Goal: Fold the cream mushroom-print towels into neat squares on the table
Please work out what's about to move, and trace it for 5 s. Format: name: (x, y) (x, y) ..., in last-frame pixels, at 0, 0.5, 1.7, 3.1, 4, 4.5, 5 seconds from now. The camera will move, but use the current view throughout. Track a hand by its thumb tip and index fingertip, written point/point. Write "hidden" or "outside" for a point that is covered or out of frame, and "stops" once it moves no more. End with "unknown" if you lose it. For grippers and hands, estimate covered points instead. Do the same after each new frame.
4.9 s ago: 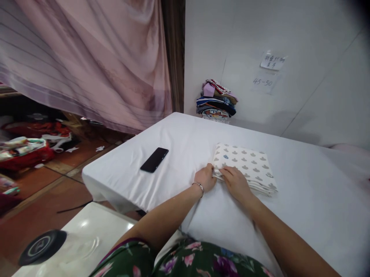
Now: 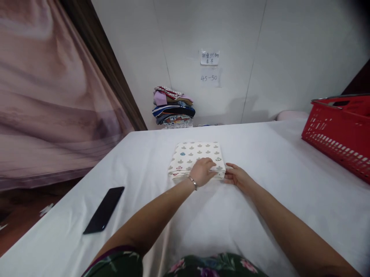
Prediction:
left hand: (215, 171)/(215, 165) (218, 168)/(218, 170) (217, 171)/(218, 171) (179, 171)/(181, 171) (179, 173)/(181, 171) (169, 175)/(173, 171) (168, 175)/(171, 173)
right hand: (225, 169)/(225, 164) (224, 170)/(225, 163) (221, 173)/(226, 174) (221, 171)/(223, 176) (220, 171)/(224, 176) stops

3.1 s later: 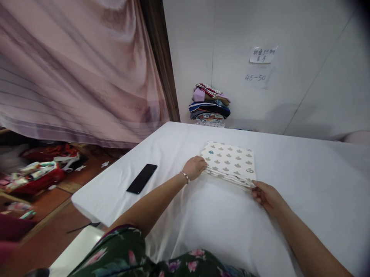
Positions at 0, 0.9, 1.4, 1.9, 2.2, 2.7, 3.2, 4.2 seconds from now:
left hand: (206, 167)/(207, 167) (205, 168)/(207, 167) (196, 167)/(200, 165) (195, 166)/(198, 166) (195, 169)/(198, 168) (199, 162)/(196, 164) (205, 165)/(202, 166) (217, 174)/(216, 176)
right hand: (251, 181)/(252, 187) (250, 180)/(253, 187) (250, 181)/(253, 187) (250, 180)/(254, 185) (248, 183)/(253, 189) (246, 182)/(253, 188) (251, 179)/(260, 188) (242, 180)/(237, 181)

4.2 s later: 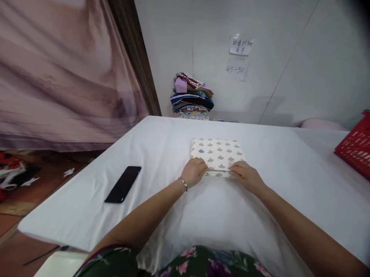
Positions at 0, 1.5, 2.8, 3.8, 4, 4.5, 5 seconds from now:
left hand: (208, 168)/(207, 171) (209, 170)/(208, 169) (208, 171)/(208, 168) (202, 172)/(206, 170) (199, 172)/(203, 169) (200, 172)/(202, 171) (197, 176)/(202, 170)
right hand: (232, 171)/(227, 172) (234, 172)/(229, 172) (238, 172)/(229, 167) (241, 177)/(231, 171) (243, 176)/(235, 170) (245, 171)/(238, 169) (246, 178)/(238, 173)

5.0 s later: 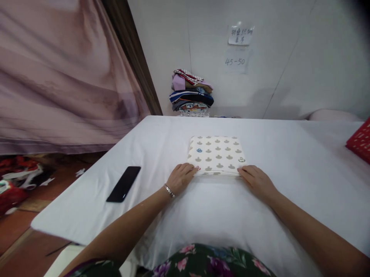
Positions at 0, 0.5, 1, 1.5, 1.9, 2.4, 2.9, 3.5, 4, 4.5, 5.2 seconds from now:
cream mushroom-print towel: (217, 155) (216, 156) (215, 154) (215, 156) (238, 148) (254, 186) (236, 185) (237, 185) (235, 185) stops
left hand: (194, 176)/(199, 169) (188, 176)/(197, 168) (189, 173)/(196, 167) (189, 173)/(199, 166) (202, 152)/(209, 140) (222, 189)/(225, 182) (200, 181)/(199, 180) (214, 170)/(212, 165) (213, 156)/(210, 156) (214, 160)/(213, 152) (218, 158)/(213, 146)
right hand: (244, 176)/(236, 171) (249, 179)/(239, 171) (246, 174)/(238, 164) (246, 173)/(237, 167) (281, 140)/(279, 126) (256, 135)/(245, 120) (221, 147)/(215, 140) (222, 149)/(223, 145) (221, 147)/(222, 148) (226, 148)/(223, 146) (221, 146)/(217, 144)

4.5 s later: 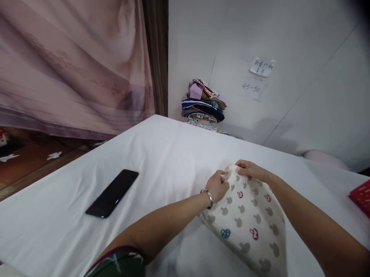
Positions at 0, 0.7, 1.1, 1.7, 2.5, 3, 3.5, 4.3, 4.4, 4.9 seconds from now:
cream mushroom-print towel: (246, 218) (245, 217) (243, 215) (247, 219) (249, 221) (251, 221) (246, 210) (249, 214) stops
left hand: (227, 184)/(225, 174) (230, 182)/(225, 166) (225, 181)/(218, 170) (214, 207)/(210, 190) (209, 216)/(212, 197) (208, 214)/(210, 207) (208, 210)/(207, 199) (227, 214)/(226, 195) (227, 215)/(226, 196) (215, 198)/(212, 188)
right hand: (240, 173)/(236, 169) (237, 170)/(230, 166) (230, 167)/(228, 166) (230, 168)/(229, 166) (223, 178)/(222, 167) (220, 193)/(222, 176) (226, 236)/(225, 201) (256, 193)/(259, 183) (255, 193)/(258, 183) (289, 233)/(287, 221)

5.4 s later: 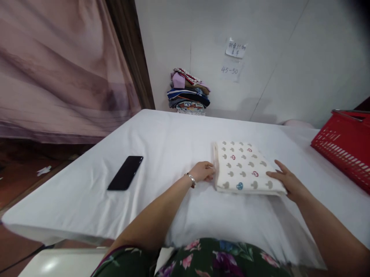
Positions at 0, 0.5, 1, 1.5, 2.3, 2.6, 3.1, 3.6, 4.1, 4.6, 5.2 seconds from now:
left hand: (214, 169)/(213, 167) (220, 176)/(220, 179) (220, 176)/(224, 176) (220, 176)/(223, 176) (217, 173)/(219, 170) (217, 170)/(218, 167) (217, 170)/(218, 166) (220, 174)/(220, 174) (221, 192)/(219, 193) (226, 190)/(223, 189) (229, 191)/(229, 191)
right hand: (263, 172)/(271, 164) (250, 177)/(247, 172) (224, 171)/(229, 174) (224, 171)/(228, 173) (225, 170)/(227, 174) (226, 170)/(228, 174) (225, 168)/(225, 172) (229, 192)/(225, 184) (232, 188)/(228, 182) (234, 193)/(231, 176) (239, 190)/(236, 174)

